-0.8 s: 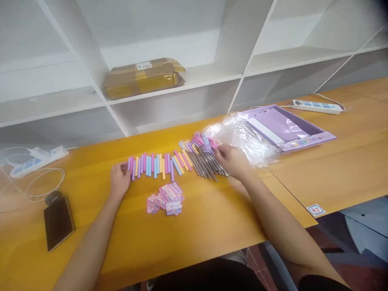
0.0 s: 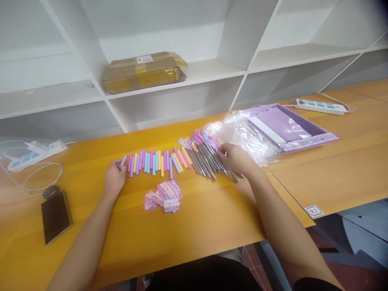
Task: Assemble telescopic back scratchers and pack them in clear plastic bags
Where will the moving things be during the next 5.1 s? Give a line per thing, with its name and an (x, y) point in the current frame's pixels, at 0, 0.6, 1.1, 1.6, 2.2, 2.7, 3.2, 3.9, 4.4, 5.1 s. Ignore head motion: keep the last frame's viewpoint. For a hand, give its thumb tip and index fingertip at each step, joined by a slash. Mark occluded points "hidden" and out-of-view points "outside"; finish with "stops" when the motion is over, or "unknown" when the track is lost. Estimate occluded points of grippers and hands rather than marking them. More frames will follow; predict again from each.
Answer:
purple handle grip: (123, 162) (127, 161) (159, 181) (158, 182) (156, 177) (157, 177) (153, 179) (153, 182) (154, 183) (156, 186)
telescopic metal rod with purple claw: (226, 163) (231, 153) (200, 163) (191, 166) (189, 166) (188, 164) (186, 168) (185, 170) (185, 172) (181, 177)
left hand: (123, 165)/(121, 162) (131, 166)/(133, 170) (157, 184)/(164, 176) (158, 183)/(164, 174) (156, 182)/(164, 173) (157, 182)/(164, 174) (154, 180)/(159, 175) (155, 183)/(159, 178) (156, 184)/(159, 179) (158, 186)/(161, 182)
right hand: (218, 152)/(221, 156) (235, 136)/(233, 144) (209, 151)/(209, 157) (201, 158)/(201, 161) (199, 160)/(197, 161) (206, 152)/(204, 152) (201, 159)/(202, 161) (199, 161)/(200, 163) (196, 163)/(197, 164) (192, 171)/(191, 170)

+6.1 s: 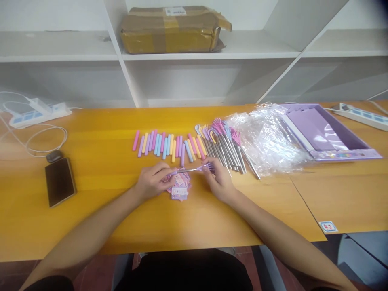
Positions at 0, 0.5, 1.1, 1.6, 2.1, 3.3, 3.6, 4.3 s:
purple handle grip: (169, 173) (170, 173) (169, 169) (170, 169) (170, 170) (147, 142) (89, 143) hidden
telescopic metal rod with purple claw: (193, 170) (192, 170) (191, 166) (191, 166) (191, 167) (177, 144) (165, 139) (168, 135)
left hand: (172, 174)/(175, 171) (173, 175)/(177, 171) (171, 171)/(176, 167) (171, 171)/(176, 167) (172, 173)/(177, 168) (160, 148)/(166, 145) (149, 138)/(155, 141) (153, 143)/(154, 137)
right hand: (204, 166)/(202, 164) (204, 167)/(200, 163) (202, 170)/(205, 151) (202, 167)/(202, 159) (203, 164)/(206, 166) (196, 148)/(192, 143) (176, 140)/(185, 148) (191, 138)/(190, 136)

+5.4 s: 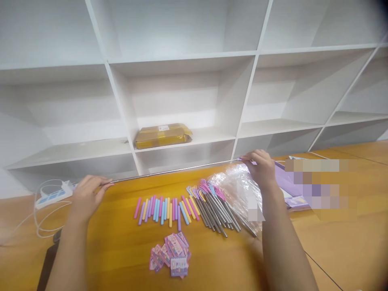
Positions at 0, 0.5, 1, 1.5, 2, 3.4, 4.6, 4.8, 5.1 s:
purple handle grip: hidden (82, 179) (78, 179) (74, 181) (75, 185) (121, 201) (131, 197) stops
telescopic metal rod with purple claw: (173, 171) (176, 166) (173, 166) (173, 167) (174, 169) (167, 191) (168, 195) stops
left hand: (113, 182)/(111, 185) (114, 176)/(111, 176) (111, 177)/(115, 174) (109, 178)/(113, 175) (115, 182)/(118, 178) (157, 198)/(163, 182) (167, 197)/(169, 195) stops
right hand: (240, 156)/(242, 160) (242, 156)/(239, 156) (237, 157)/(230, 153) (236, 156)/(234, 155) (233, 157)/(232, 160) (182, 186)/(184, 193) (172, 192)/(177, 196) stops

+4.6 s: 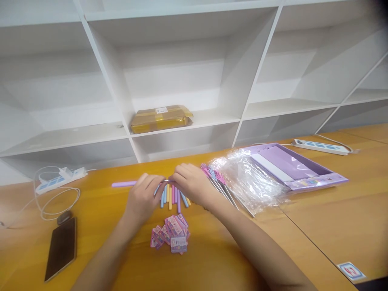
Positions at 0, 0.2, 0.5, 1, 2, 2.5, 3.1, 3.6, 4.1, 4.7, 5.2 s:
purple handle grip: (125, 184) (126, 184) (126, 184) (124, 184) (56, 177) (67, 174) (65, 174) (103, 173) (131, 180) (127, 178) (126, 179)
telescopic metal rod with purple claw: (166, 181) (166, 180) (166, 180) (165, 180) (172, 156) (173, 153) (172, 153) (171, 159) (165, 175) (163, 176) (163, 177)
left hand: (164, 183)/(166, 182) (163, 183)/(166, 181) (163, 183)/(168, 180) (162, 183)/(164, 180) (100, 169)/(103, 169) (104, 168)/(107, 166) (100, 169)/(106, 168) (127, 171)/(136, 165) (155, 181)/(164, 175) (155, 179)/(160, 177) (155, 179)/(160, 177)
right hand: (169, 178)/(175, 182) (170, 177)/(175, 181) (170, 178)/(175, 182) (170, 177)/(174, 181) (239, 141)/(239, 145) (242, 140)/(241, 141) (238, 140)/(237, 142) (211, 150)/(206, 153) (178, 173)/(178, 177) (171, 178)/(176, 179) (171, 177)/(176, 179)

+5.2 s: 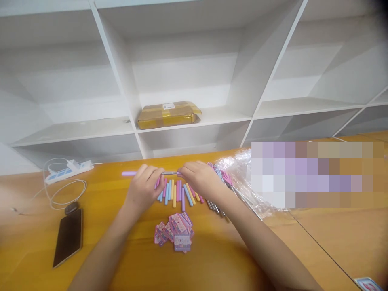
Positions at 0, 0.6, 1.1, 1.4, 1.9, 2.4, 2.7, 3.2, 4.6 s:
purple handle grip: (132, 174) (131, 176) (134, 172) (122, 167) (103, 166) (107, 166) (108, 167) (108, 167) (130, 174)
telescopic metal rod with purple claw: (169, 174) (169, 173) (170, 171) (166, 166) (180, 157) (180, 158) (181, 159) (181, 158) (176, 167)
left hand: (161, 176)/(166, 174) (162, 176)/(167, 173) (163, 174)/(166, 172) (143, 166)/(145, 166) (124, 164)/(127, 164) (127, 165)/(129, 165) (128, 165)/(131, 165) (128, 165)/(131, 165) (149, 170)/(156, 169)
right hand: (178, 175)/(182, 177) (181, 171)/(183, 173) (181, 170)/(184, 173) (196, 161)/(196, 165) (236, 149)/(237, 152) (235, 151)/(235, 153) (235, 153)/(235, 153) (235, 152)/(234, 154) (204, 160)/(201, 164)

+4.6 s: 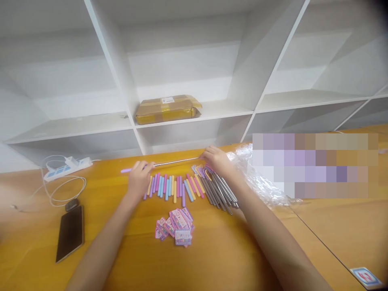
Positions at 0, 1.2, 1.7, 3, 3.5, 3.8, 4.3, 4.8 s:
purple handle grip: (129, 171) (145, 180) (145, 181) (160, 202) (167, 199) (172, 205) (180, 215) (215, 215)
telescopic metal rod with purple claw: (176, 162) (172, 176) (172, 176) (155, 175) (166, 178) (174, 183) (188, 193) (215, 183)
clear plastic bag: hidden hidden hidden (258, 170) (248, 173) (204, 211) (187, 222) (148, 197)
left hand: (149, 167)/(155, 165) (167, 177)/(170, 176) (167, 178)/(170, 176) (164, 201)/(163, 205) (170, 205)/(170, 190) unknown
right hand: (203, 156)/(201, 160) (180, 173)/(181, 177) (179, 174)/(181, 178) (255, 171)/(259, 166) (251, 161)/(248, 165) (202, 198)/(199, 194) (189, 207)/(185, 206) (215, 187)/(210, 201)

